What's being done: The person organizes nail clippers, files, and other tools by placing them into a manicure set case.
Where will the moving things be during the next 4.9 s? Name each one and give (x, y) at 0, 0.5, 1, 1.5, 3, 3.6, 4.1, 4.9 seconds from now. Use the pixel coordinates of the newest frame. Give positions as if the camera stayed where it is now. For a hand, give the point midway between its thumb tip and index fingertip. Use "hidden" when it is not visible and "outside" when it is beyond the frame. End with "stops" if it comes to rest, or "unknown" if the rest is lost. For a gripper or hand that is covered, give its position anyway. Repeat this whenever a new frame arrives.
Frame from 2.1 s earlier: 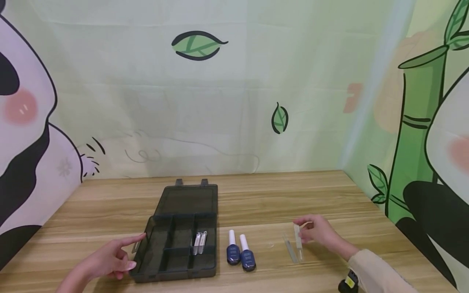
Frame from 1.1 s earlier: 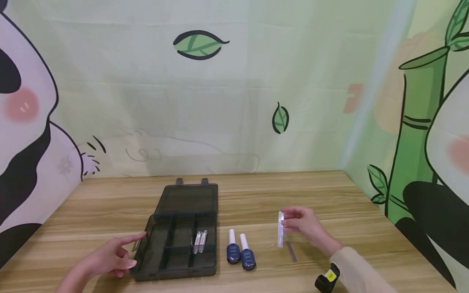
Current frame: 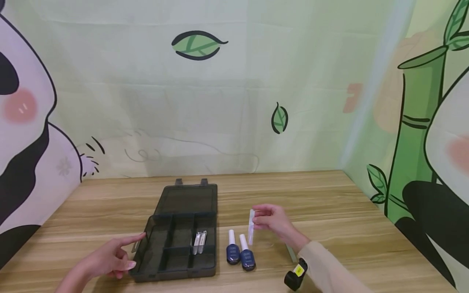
translucent glass nail file: (251, 227) (242, 227) (232, 226) (219, 226) (188, 223) (181, 233) (178, 232) (175, 235)
right hand: (249, 209) (241, 209) (232, 208) (222, 207) (195, 203) (186, 212) (184, 213) (179, 220)

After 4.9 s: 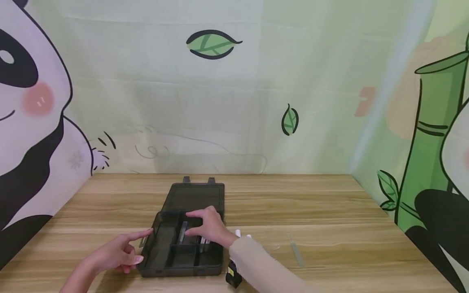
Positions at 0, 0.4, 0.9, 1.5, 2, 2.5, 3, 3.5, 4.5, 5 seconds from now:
right hand: (187, 217) (194, 219) (202, 221) (217, 225) (233, 226) (250, 226) (266, 227) (279, 233) (284, 238) (285, 239)

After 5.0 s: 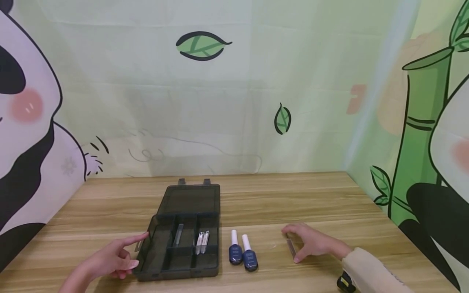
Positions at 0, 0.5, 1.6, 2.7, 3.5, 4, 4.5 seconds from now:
translucent glass nail file: (292, 250) (292, 249) (288, 240) (267, 227) (246, 225) (231, 222) (215, 222)
right hand: (281, 238) (280, 236) (280, 215) (264, 206) (245, 205) (232, 202) (220, 201)

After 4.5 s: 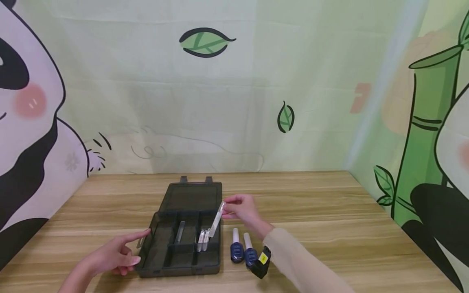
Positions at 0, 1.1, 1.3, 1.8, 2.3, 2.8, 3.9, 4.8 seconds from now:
translucent glass nail file: (217, 220) (190, 224) (190, 226) (187, 233) stops
right hand: (222, 200) (198, 202) (196, 204) (190, 211) (190, 215) (194, 214) (215, 213) (238, 217)

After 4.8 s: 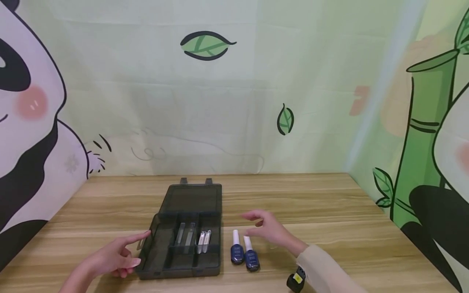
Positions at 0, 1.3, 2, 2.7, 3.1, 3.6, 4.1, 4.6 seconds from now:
small clear false nail tip: (275, 247) (275, 247) (275, 246) (274, 246) (271, 243) (265, 232) (260, 229) (251, 228)
right hand: (238, 218) (266, 234) (268, 238) (267, 239) (266, 236) (261, 224) (257, 223) (248, 222)

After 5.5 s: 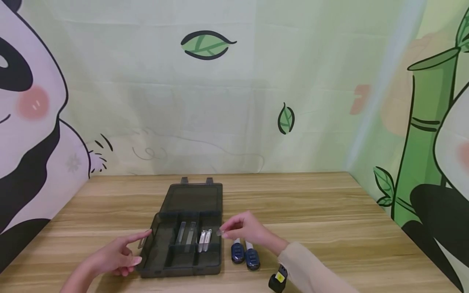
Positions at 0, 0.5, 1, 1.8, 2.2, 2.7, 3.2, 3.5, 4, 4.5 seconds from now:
small clear false nail tip: (219, 233) (205, 240) (193, 245) (185, 249) (176, 263) stops
right hand: (220, 226) (207, 232) (195, 238) (188, 241) (193, 237) (202, 233) (218, 231) (226, 232) (238, 235) (242, 237)

